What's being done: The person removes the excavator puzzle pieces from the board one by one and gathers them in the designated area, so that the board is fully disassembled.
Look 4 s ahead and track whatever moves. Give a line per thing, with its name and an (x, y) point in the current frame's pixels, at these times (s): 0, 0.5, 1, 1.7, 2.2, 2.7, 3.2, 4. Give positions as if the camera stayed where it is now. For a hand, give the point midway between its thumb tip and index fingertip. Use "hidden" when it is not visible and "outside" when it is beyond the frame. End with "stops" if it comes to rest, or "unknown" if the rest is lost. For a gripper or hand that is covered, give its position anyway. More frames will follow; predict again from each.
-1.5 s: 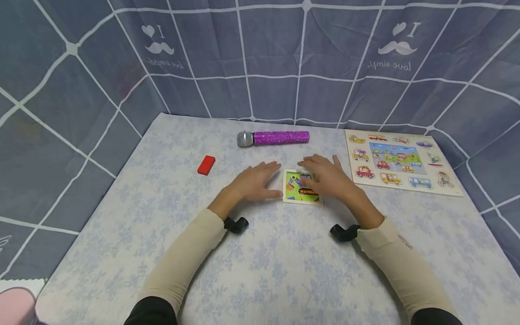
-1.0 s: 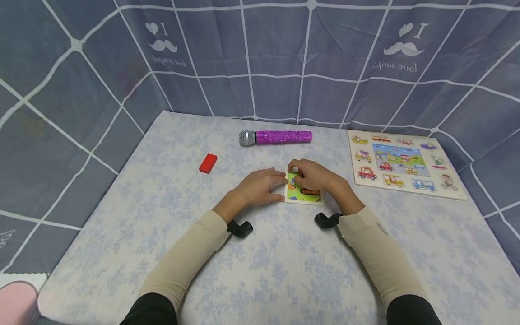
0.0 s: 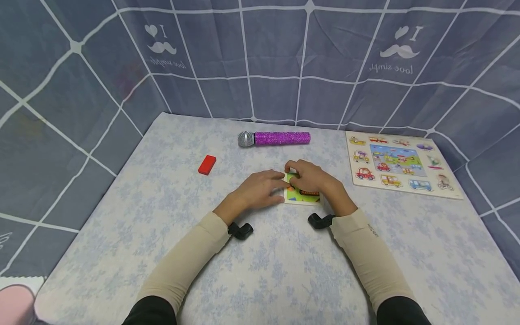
green corner puzzle piece with excavator arm: (290, 177) (291, 177) (292, 178) (293, 179) (295, 175) (306, 168) (352, 193) (354, 197)
right hand: (286, 177) (286, 178) (285, 175) (291, 173) (287, 178) (301, 171) (347, 197) (343, 188)

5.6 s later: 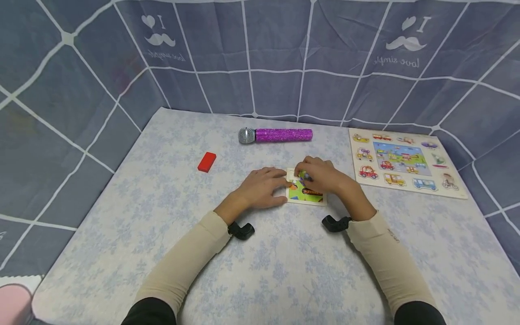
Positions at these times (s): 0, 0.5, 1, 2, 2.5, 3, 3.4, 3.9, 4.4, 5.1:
green and blue puzzle piece with cab window: (304, 176) (305, 177) (306, 177) (303, 182) (306, 180) (318, 175) (366, 186) (376, 195) stops
right hand: (297, 179) (301, 178) (304, 176) (308, 182) (304, 184) (323, 180) (373, 190) (385, 202) (381, 198) (380, 192)

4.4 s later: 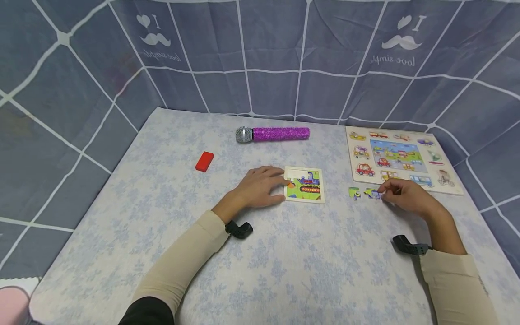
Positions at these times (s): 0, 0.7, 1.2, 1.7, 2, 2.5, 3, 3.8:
right hand: (379, 194) (377, 189) (322, 176) (310, 181) (310, 175) stops

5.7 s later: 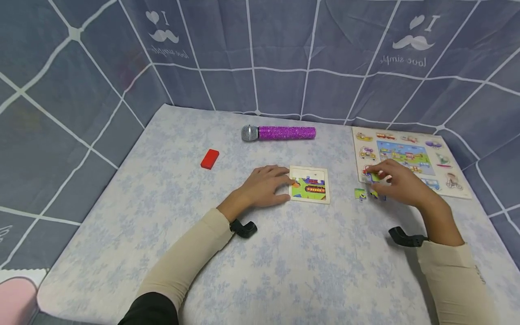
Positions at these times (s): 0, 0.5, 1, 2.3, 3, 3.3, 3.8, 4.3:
green corner puzzle piece with purple cab edge: (375, 177) (401, 194) (400, 196) hidden (397, 197) stops
right hand: (366, 180) (395, 197) (394, 198) (355, 178) (289, 182) stops

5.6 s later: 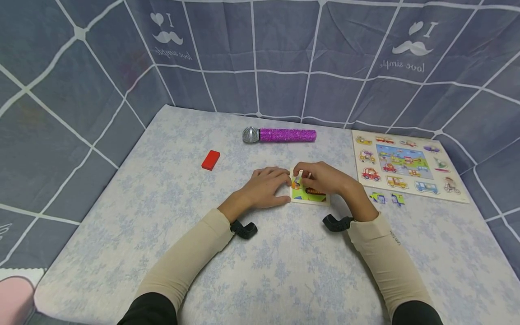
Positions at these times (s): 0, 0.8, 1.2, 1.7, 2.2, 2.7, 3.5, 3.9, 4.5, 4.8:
puzzle piece with orange excavator bucket: (297, 182) (299, 185) (306, 174) (351, 204) (363, 211) stops
right hand: (295, 180) (298, 184) (306, 175) (352, 204) (365, 213) (364, 215) (358, 206) (321, 191) (306, 186) (307, 185)

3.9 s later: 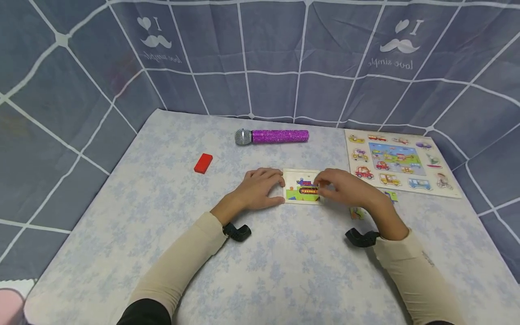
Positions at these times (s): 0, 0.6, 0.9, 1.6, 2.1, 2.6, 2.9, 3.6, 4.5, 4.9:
purple and red puzzle piece with excavator body: (303, 186) (303, 185) (303, 184) (304, 184) (304, 184) (306, 181) (306, 182) (307, 180) (373, 209) (377, 214)
right hand: (314, 190) (299, 186) (300, 185) (302, 183) (302, 183) (304, 179) (303, 180) (305, 177) (377, 208) (377, 213)

